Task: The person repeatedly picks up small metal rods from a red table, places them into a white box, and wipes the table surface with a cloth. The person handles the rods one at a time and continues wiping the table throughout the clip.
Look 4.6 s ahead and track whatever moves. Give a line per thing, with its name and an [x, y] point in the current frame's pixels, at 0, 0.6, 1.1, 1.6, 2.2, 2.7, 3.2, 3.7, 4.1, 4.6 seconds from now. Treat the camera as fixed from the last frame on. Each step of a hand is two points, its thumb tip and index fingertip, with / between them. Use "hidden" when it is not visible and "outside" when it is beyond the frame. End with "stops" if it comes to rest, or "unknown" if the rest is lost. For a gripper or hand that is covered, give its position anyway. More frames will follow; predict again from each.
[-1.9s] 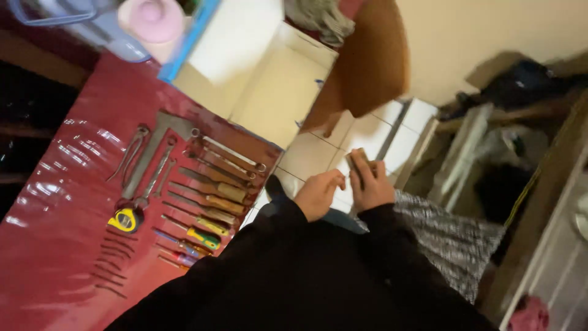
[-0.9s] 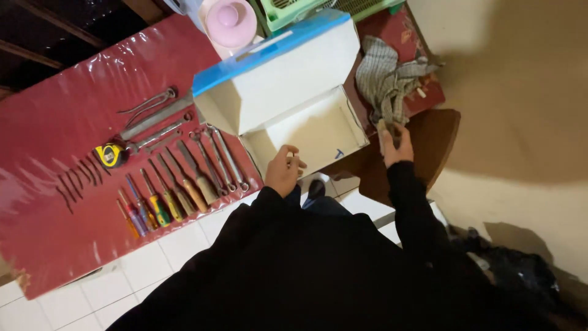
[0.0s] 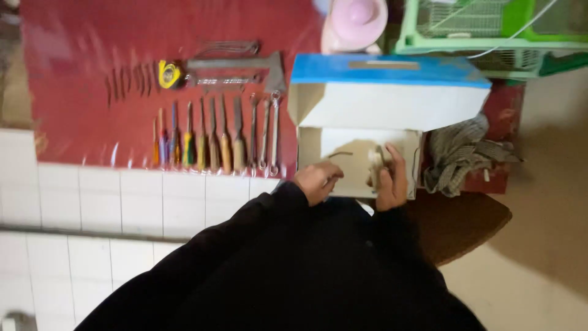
small wooden brush: [379, 167] [266, 189] [251, 179] [430, 175] hidden hidden hidden hidden hidden hidden
gray checkered cloth: [459, 154] [459, 154] [459, 154] [459, 154] [461, 137] [434, 165] [151, 239] [123, 200] [87, 172] [72, 156]
left hand: [332, 179]/[337, 174] [252, 206]/[253, 200] [248, 200]/[248, 195] [326, 215]/[328, 213] [350, 212]/[352, 207] [317, 210]/[322, 206] [174, 224]/[181, 209] [58, 231]/[65, 224] [55, 182]/[60, 181] [52, 116]/[52, 110]
right hand: [380, 167]/[386, 146] [266, 197]/[258, 176] [250, 184]/[250, 165] [426, 176]/[434, 168] [428, 157]/[451, 143] [444, 177]/[449, 162] [145, 235]/[147, 198] [109, 179]/[122, 169] [68, 146]/[108, 142] [69, 135]/[99, 133]

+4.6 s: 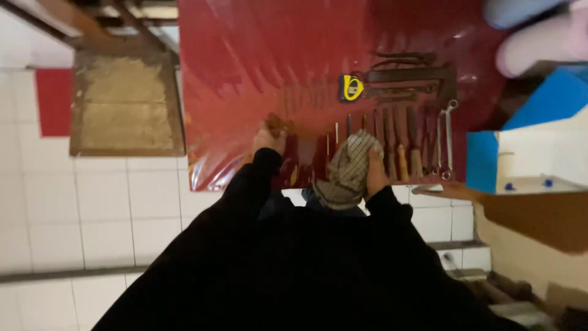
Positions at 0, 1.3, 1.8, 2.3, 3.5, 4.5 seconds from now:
gray checkered cloth: [347, 171] [286, 112] [276, 105] [306, 122] [478, 320] outside
curved dark metal rod: hidden [309, 161] [311, 162] [320, 161] [380, 216] [500, 269]
left hand: [287, 130]/[276, 124] [305, 162]/[300, 155] [305, 158]/[302, 157] [319, 156]/[316, 155] [417, 214]/[412, 216] [568, 303]/[561, 300]
right hand: [377, 148]/[362, 145] [319, 132]/[319, 127] [319, 134]/[331, 124] [333, 150]/[343, 141] [415, 277]/[426, 278] [548, 300]/[552, 291]

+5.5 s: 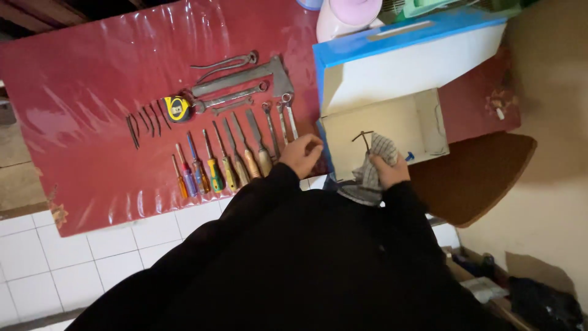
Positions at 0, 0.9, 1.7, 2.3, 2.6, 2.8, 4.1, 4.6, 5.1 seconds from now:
gray checkered cloth: [374, 167] [313, 148] [203, 183] [180, 175] [125, 175] [102, 177] [51, 158] [81, 170] [62, 184]
thin dark metal rod: [142, 123] [142, 123] hidden hidden hidden hidden outside outside outside
left hand: [321, 150]/[319, 144] [306, 166]/[303, 158] [186, 190]/[185, 185] [148, 192]/[150, 191] [104, 160]/[84, 151] [93, 138]/[73, 127] [48, 158]/[47, 158] [4, 149]/[7, 148] [28, 169]/[28, 167]
right hand: [372, 157]/[372, 150] [309, 128]/[307, 122] [190, 173]/[193, 161] [161, 160]/[176, 146] [110, 163]/[125, 149] [91, 172]/[106, 154] [43, 163]/[50, 139] [74, 171]/[81, 156] [54, 190]/[67, 167]

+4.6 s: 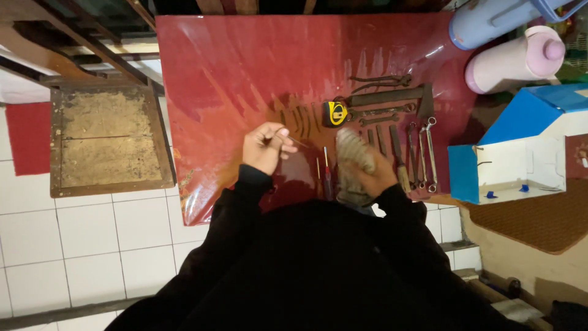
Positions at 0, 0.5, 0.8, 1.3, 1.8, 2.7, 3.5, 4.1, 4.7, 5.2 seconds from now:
gray checkered cloth: [354, 165] [334, 176] [383, 184] [420, 231] [446, 266] [544, 325] [561, 223] [575, 188] [580, 177] [562, 183]
thin dark metal rod: [296, 142] [296, 155] [324, 177] hidden hidden hidden [505, 204] [526, 184] [488, 166] [488, 166]
left hand: [284, 133]/[286, 132] [307, 157]/[310, 155] [327, 169]/[327, 169] [407, 249]/[400, 245] [423, 275]/[423, 274] [549, 304]/[542, 306] [548, 203]/[536, 204] [571, 190]/[560, 190] [570, 183]/[571, 169] [557, 194]/[541, 194]
right hand: [349, 165]/[353, 152] [330, 182]/[335, 160] [401, 173]/[393, 169] [429, 226]/[427, 216] [450, 264]/[445, 252] [545, 320]/[550, 314] [564, 219]/[563, 212] [576, 187]/[575, 180] [581, 179]/[576, 172] [580, 169]/[553, 165]

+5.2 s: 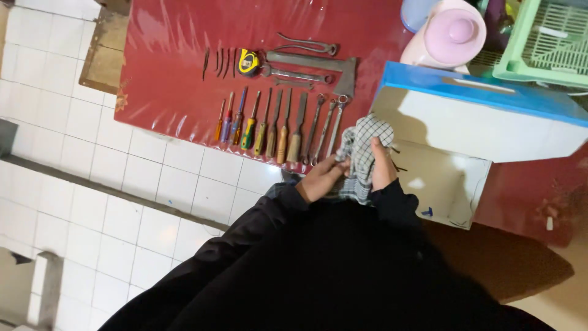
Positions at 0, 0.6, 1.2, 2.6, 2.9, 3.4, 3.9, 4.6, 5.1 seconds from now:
gray checkered cloth: [363, 156] [213, 153] [162, 136] [175, 120] [144, 115] [148, 146] [172, 192] [242, 238] [302, 234]
thin dark metal rod: hidden hidden hidden hidden [143, 51] [126, 51] [129, 194] hidden hidden
long hooked metal rod: [205, 64] [205, 64] [205, 64] [205, 64] [185, 61] [197, 65] [209, 68] stops
left hand: [346, 165]/[348, 168] [201, 150]/[205, 138] [140, 158]/[140, 141] [157, 53]/[155, 53] [146, 53]/[145, 55] [134, 54]/[132, 53] [133, 202]/[133, 196] [215, 244]/[216, 241] [287, 241]/[285, 239]
right hand: [376, 139]/[361, 133] [221, 152]/[230, 130] [153, 125]/[162, 118] [185, 115]/[184, 119] [152, 108]/[157, 109] [163, 146]/[162, 141] [167, 199]/[183, 194] [241, 251]/[246, 242] [301, 241]/[307, 235]

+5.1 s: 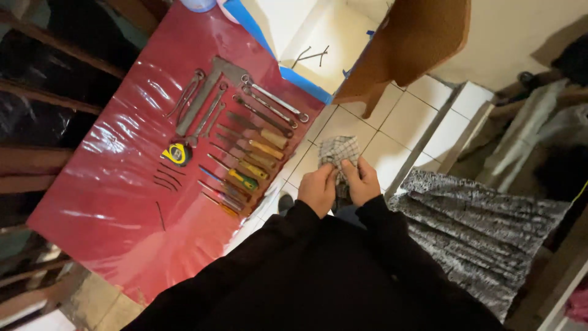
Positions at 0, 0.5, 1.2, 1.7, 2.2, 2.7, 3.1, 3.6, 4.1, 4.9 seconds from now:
gray checkered cloth: [338, 161] [347, 106] [355, 27] [382, 18] [375, 1] [326, 70] [287, 166] [239, 248] [191, 236] [166, 250]
thin dark metal rod: hidden hidden hidden [340, 25] outside hidden hidden hidden hidden hidden
left hand: [336, 172]/[334, 175] [351, 107]/[348, 115] [349, 37]/[348, 42] [335, 35]/[337, 41] [367, 6]/[357, 3] [321, 89]/[321, 92] [285, 187]/[282, 180] [244, 271]/[234, 268] [176, 278]/[180, 281] [142, 244]/[139, 245]
right hand: [345, 163]/[342, 157] [352, 104]/[350, 106] [355, 18]/[354, 23] outside/[381, 0] outside [314, 59]/[298, 58] [273, 163]/[262, 159] [239, 257]/[225, 254] [172, 238]/[179, 235] [154, 244]/[163, 234]

